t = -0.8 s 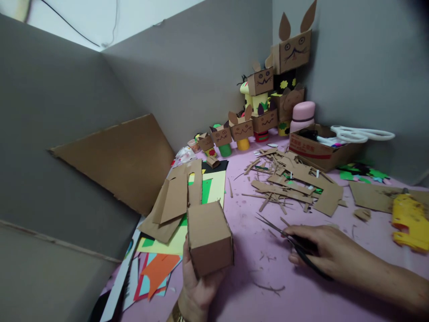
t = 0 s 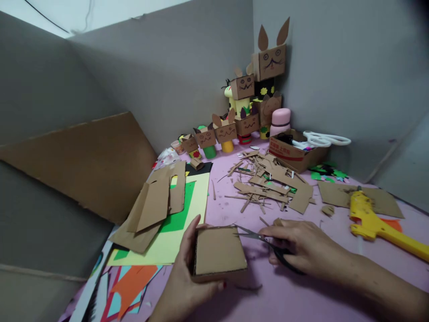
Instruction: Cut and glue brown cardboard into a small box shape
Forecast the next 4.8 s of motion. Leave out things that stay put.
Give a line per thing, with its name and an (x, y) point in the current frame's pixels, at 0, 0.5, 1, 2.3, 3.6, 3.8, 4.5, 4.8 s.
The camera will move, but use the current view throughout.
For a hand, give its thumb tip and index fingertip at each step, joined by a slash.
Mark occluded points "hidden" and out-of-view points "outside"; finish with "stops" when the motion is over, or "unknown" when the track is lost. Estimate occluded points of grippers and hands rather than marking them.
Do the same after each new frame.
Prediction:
small brown cardboard box: (220, 255) (226, 261) (229, 266) (237, 278) (246, 284) (247, 285) (251, 291) (251, 292)
black-handled scissors: (269, 242) (269, 244) (273, 247) (276, 259) (275, 261) stops
left hand: (224, 282)/(198, 218) (230, 294)/(202, 220) (230, 302)/(203, 221) (237, 320)/(209, 225) outside/(209, 226) outside/(209, 226) outside/(207, 230) outside/(206, 232)
right hand: (272, 254)/(259, 243) (281, 254)/(267, 249) (283, 253)/(269, 252) (276, 266)/(278, 262) (286, 261)/(277, 261) (297, 264)/(279, 261) (301, 268)/(277, 262) (299, 264)/(274, 259)

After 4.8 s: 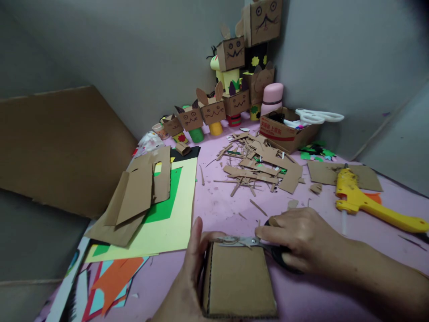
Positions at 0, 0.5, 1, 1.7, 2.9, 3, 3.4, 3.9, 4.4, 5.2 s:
small brown cardboard box: (239, 280) (241, 282) (244, 285) (245, 286) stops
black-handled scissors: (263, 245) (263, 247) (262, 250) (263, 249) (264, 258) stops
left hand: outside/(190, 223) outside/(189, 223) outside/(200, 232) outside/(193, 231) outside/(193, 234) outside/(193, 234) outside/(188, 234) outside/(191, 234) outside/(196, 233) outside/(205, 236)
right hand: (287, 245)/(263, 242) (289, 247)/(266, 245) (291, 252)/(266, 250) (291, 251)/(263, 248) (293, 270)/(247, 255) (295, 277)/(245, 254) (292, 276)/(245, 245) (284, 269)/(253, 253) (274, 283)/(252, 259) (287, 276)/(250, 253)

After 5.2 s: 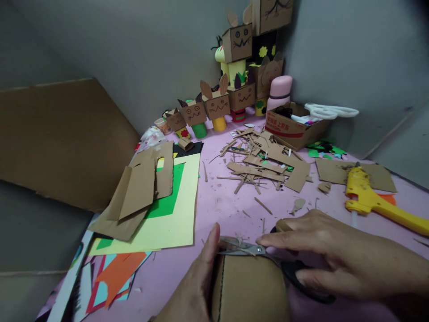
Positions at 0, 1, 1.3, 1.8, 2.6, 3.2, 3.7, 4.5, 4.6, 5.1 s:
left hand: outside/(209, 232) outside/(202, 226) outside/(204, 230) outside/(197, 229) outside/(206, 230) outside/(190, 230) outside/(190, 229) outside/(190, 235) stops
right hand: (295, 276)/(256, 252) (290, 269)/(264, 263) (288, 270)/(261, 263) (293, 270)/(252, 253) (295, 270)/(252, 251) (287, 270)/(256, 255) (293, 270)/(258, 263) (293, 280)/(264, 270) (291, 279)/(263, 270) (292, 279)/(258, 264)

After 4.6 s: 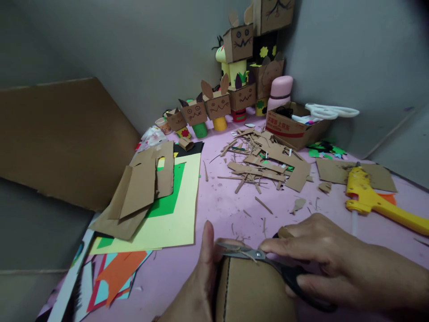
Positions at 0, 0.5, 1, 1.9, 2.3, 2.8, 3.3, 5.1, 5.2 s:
small brown cardboard box: (255, 290) (254, 289) (258, 291) (254, 286) (254, 289) (255, 288) (254, 288) hidden (192, 225)
black-handled scissors: (271, 262) (269, 260) (271, 263) (267, 258) (270, 261) (270, 259) (269, 261) (266, 206) (266, 202)
right hand: (292, 278)/(263, 270) (292, 278)/(259, 263) (291, 282)/(264, 272) (290, 271)/(248, 252) (294, 278)/(253, 256) (292, 276)/(253, 262) (295, 278)/(250, 254) (269, 185)/(255, 215) (266, 186)/(257, 218)

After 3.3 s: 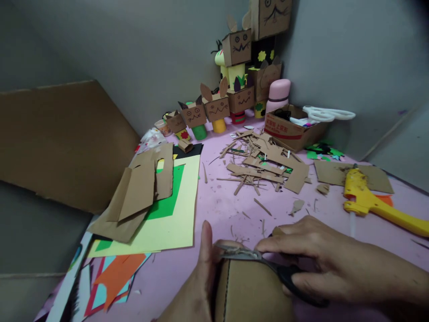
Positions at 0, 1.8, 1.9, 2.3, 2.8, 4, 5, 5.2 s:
small brown cardboard box: (253, 291) hidden (191, 227) (194, 229) (193, 216) (196, 230) stops
black-handled scissors: (267, 262) (265, 208) (264, 204) (260, 218) (251, 210) (255, 220) (271, 190) (267, 189)
right hand: (294, 280)/(248, 255) (267, 187)/(253, 217) (264, 187)/(255, 219) (255, 211)/(244, 218) (255, 223)/(243, 206) (262, 225)/(251, 209) (268, 198)/(266, 176) (265, 202)/(262, 180)

